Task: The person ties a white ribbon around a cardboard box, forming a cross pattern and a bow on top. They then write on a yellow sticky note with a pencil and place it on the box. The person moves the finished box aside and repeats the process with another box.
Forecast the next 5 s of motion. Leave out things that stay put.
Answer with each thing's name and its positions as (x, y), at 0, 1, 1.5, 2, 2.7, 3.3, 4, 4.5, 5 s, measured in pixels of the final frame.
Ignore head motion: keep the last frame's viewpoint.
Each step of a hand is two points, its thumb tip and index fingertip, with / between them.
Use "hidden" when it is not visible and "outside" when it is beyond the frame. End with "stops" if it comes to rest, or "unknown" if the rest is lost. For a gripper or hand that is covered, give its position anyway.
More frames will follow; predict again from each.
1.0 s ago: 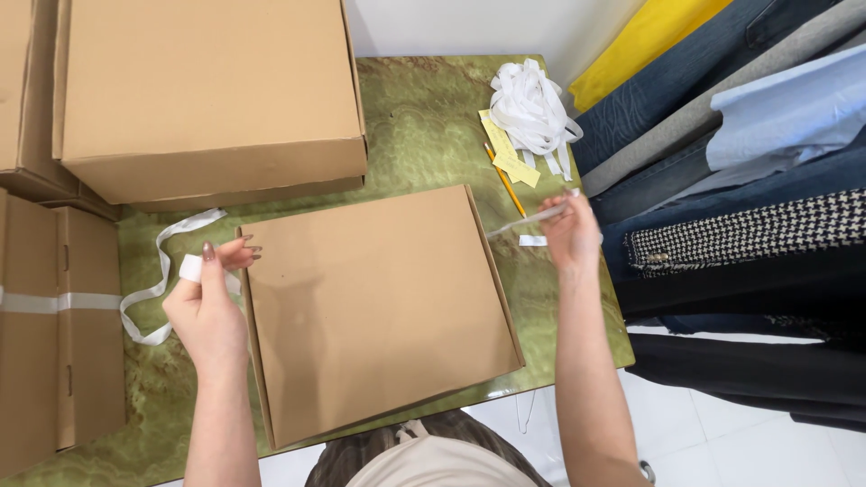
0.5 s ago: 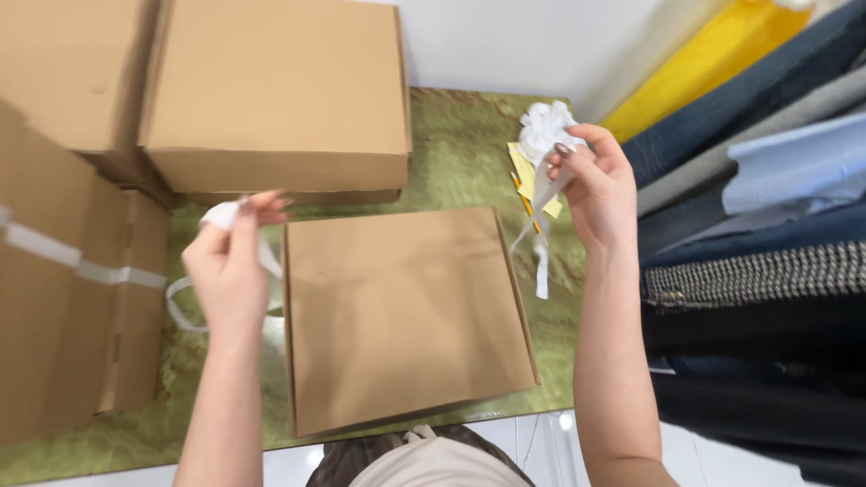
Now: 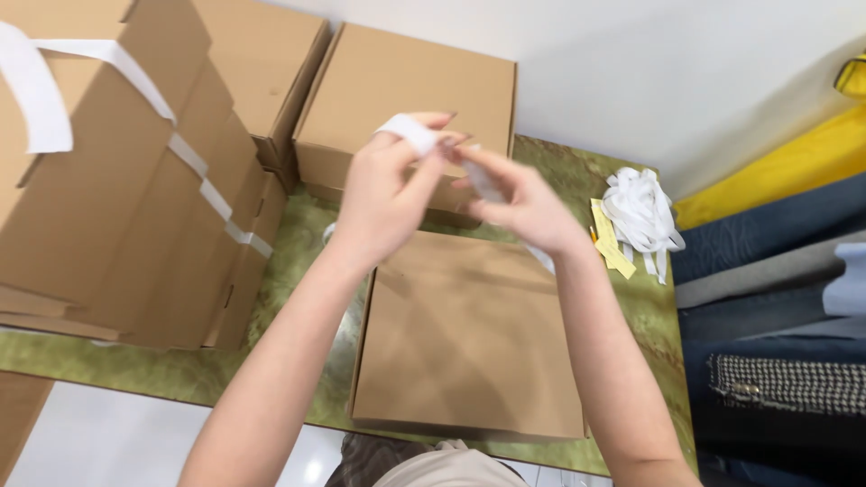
white ribbon: (430, 141) (471, 259) (467, 260) (470, 294) (479, 346) (454, 372) (470, 347) (474, 336) (505, 338)
left hand: (441, 149)/(460, 142) (449, 253)/(445, 262) (345, 268)/(341, 282) (322, 344)/(302, 377) (321, 425)/(320, 442) outside (344, 341)/(344, 332) (397, 251)/(386, 229) (391, 285)/(380, 274)
right hand: (463, 215)/(451, 152) (511, 240)/(489, 268) (607, 215)/(593, 236) (632, 144)/(626, 135) (434, 372)/(417, 391) (424, 374)/(425, 366) (428, 401)/(428, 400) (436, 403)/(432, 401) (512, 406)/(511, 411)

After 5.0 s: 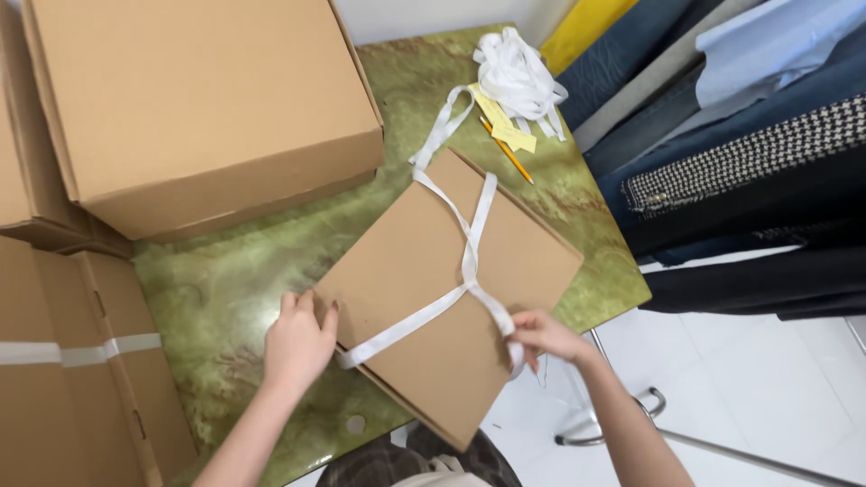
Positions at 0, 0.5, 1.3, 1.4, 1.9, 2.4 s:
flat brown cardboard box: (449, 294) (496, 274) (496, 266) stops
white ribbon: (470, 283) (516, 265) (523, 247) (527, 247) (523, 248) (513, 241)
left hand: (333, 305)/(312, 296) (421, 327)/(401, 337) (449, 240)/(443, 240) (444, 252)/(436, 256) (386, 284)/(388, 298) (313, 277)/(283, 268)
right hand: (507, 341)/(508, 345) (573, 268)/(586, 276) (607, 262)/(606, 267) (611, 261)/(610, 268) (617, 255)/(626, 264) (617, 245)/(636, 258)

